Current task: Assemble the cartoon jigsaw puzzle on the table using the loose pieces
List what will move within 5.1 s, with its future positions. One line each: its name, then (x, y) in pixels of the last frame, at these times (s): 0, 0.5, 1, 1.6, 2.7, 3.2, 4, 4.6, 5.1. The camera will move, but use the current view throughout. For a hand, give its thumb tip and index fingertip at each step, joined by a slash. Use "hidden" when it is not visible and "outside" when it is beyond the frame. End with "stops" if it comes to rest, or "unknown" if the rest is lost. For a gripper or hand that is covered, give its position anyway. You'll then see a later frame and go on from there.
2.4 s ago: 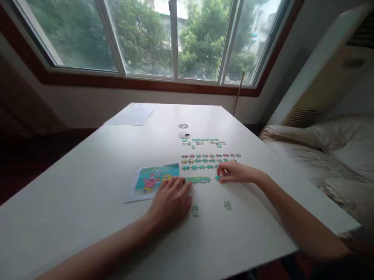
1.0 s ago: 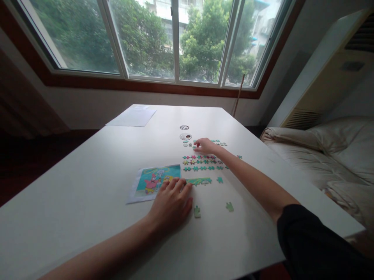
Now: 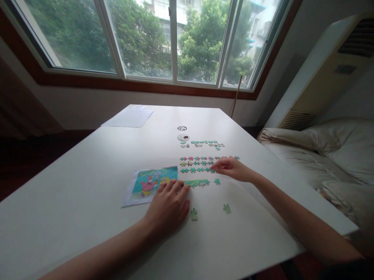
green edge puzzle piece: (212, 169) (209, 180) (210, 181) (210, 182) (210, 181) (209, 182) (206, 181) stops
green edge puzzle piece: (218, 149) (218, 149) (218, 149) (218, 149) (220, 150) (218, 150) (213, 175) (209, 180) (211, 181)
left hand: (186, 199)/(189, 189) (186, 199)/(189, 189) (186, 199)/(190, 188) (186, 198)/(190, 188) (185, 198)/(188, 187) (185, 195)/(188, 183) (176, 204)/(183, 189) stops
right hand: (216, 171)/(211, 170) (211, 180)/(207, 180) (213, 185)/(211, 180) (212, 185)/(210, 182) (220, 153)/(219, 151) (217, 153)/(215, 150) (214, 175)/(212, 174) (209, 179)/(209, 179) (213, 178)/(212, 180)

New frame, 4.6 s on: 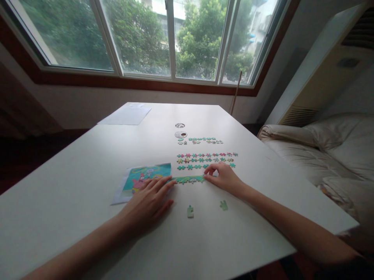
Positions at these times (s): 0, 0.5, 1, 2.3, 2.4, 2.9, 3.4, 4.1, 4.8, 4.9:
teal puzzle piece: (205, 138) (205, 138) (205, 138) (205, 138) (205, 138) (205, 138) (205, 139) (205, 139) (209, 152) (215, 163)
right hand: (206, 176)/(205, 176) (209, 175)/(208, 177) (217, 181)/(216, 176) (218, 170)/(217, 166) (217, 158)/(217, 157) (205, 142)/(204, 137) (205, 143)/(205, 139) (204, 142)/(203, 139) (211, 155)/(209, 154) (217, 167)/(216, 166)

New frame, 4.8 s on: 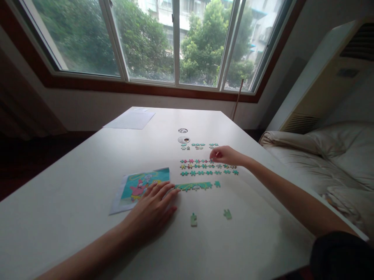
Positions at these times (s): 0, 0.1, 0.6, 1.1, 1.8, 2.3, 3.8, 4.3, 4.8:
teal puzzle piece: (217, 184) (217, 184) (217, 184) (217, 184) (216, 184) (210, 185) hidden hidden hidden
teal puzzle piece: (212, 158) (218, 169) (231, 186) (226, 189) (210, 196) (212, 198) (212, 184) stops
left hand: (173, 205)/(180, 193) (172, 204)/(179, 193) (172, 205)/(179, 194) (173, 205)/(179, 193) (173, 205)/(180, 193) (173, 205)/(180, 192) (203, 191)/(208, 188) (203, 191)/(208, 187) (210, 199)/(216, 189)
right hand: (213, 161)/(212, 160) (220, 173)/(218, 172) (234, 185)/(231, 182) (230, 193)/(227, 186) (218, 192)/(217, 189) (215, 202)/(213, 196) (213, 181)/(213, 181) (215, 179)/(214, 179) (218, 185)/(216, 182)

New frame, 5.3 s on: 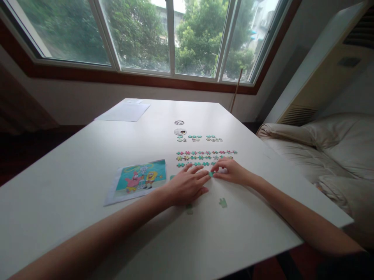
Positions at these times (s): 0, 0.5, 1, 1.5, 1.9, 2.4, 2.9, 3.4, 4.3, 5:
joined strip of green puzzle pieces: (173, 178) (192, 177) (198, 173) (200, 173) stops
yellow-green corner puzzle piece: (223, 203) (223, 203) (223, 203) (223, 203) (223, 202) (229, 199) stops
teal puzzle piece: (211, 174) (210, 174) (215, 171) (219, 171) stops
left hand: (207, 190)/(212, 181) (167, 189)/(174, 181) (179, 188)/(184, 179) (179, 193)/(186, 181) (182, 230)/(195, 217) (176, 225)/(185, 216) (178, 230)/(187, 221) (177, 229)/(188, 218) (179, 230)/(190, 222) (182, 238)/(189, 228)
right hand: (214, 176)/(213, 173) (214, 175)/(212, 174) (219, 174)/(218, 172) (221, 175)/(220, 174) (229, 206)/(226, 200) (234, 202)/(232, 198) (233, 202)/(232, 197) (233, 201)/(232, 197) (217, 139)/(215, 140) (209, 137)/(208, 136)

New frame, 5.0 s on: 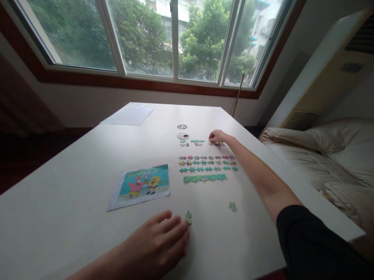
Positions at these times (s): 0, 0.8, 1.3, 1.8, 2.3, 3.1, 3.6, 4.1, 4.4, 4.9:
teal edge puzzle piece: (210, 141) (214, 198) (214, 198) (210, 197) stops
teal edge puzzle piece: (216, 141) (216, 141) (216, 141) (216, 141) (216, 141) (216, 141) (214, 165) (221, 190) (218, 194) (218, 195)
left hand: (185, 246)/(192, 236) (186, 244)/(192, 236) (185, 246)/(191, 236) (185, 242)/(190, 234) (185, 245)/(191, 237) (186, 246)/(191, 236) (186, 242)/(191, 233) (184, 235)/(188, 228) (182, 235)/(188, 229) (184, 233)/(188, 225)
right hand: (211, 141)/(210, 140) (217, 190)/(214, 190) (221, 187)/(216, 188) (213, 203)/(210, 196) (219, 140)/(216, 139) (215, 142)/(214, 140) (214, 168)/(214, 166) (223, 185)/(221, 186) (222, 195)/(219, 191) (218, 169)/(217, 169)

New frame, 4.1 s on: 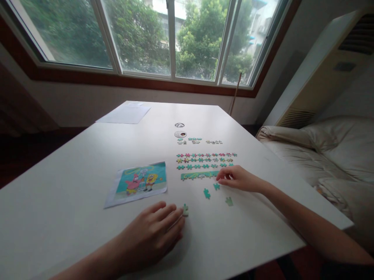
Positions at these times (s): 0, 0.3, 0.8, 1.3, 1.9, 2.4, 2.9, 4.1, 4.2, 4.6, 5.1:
teal-green edge puzzle piece: (200, 139) (200, 139) (200, 139) (200, 139) (200, 139) (227, 185) (229, 193) stops
left hand: (180, 230)/(185, 223) (179, 230)/(185, 224) (180, 228)/(185, 220) (178, 223)/(182, 217) (178, 225)/(182, 219) (193, 239)/(200, 229) (240, 243)/(238, 218) (238, 243)/(237, 219) (239, 243)/(237, 219) (238, 244)/(237, 221) (238, 246)/(237, 222)
right hand: (220, 182)/(218, 182) (218, 191)/(216, 187) (215, 166)/(214, 166) (205, 142)/(201, 142) (201, 141)/(201, 140) (231, 184)/(226, 183) (229, 191)/(226, 189) (218, 189)/(216, 186) (218, 188)/(215, 183) (224, 178)/(218, 183) (226, 180)/(221, 182)

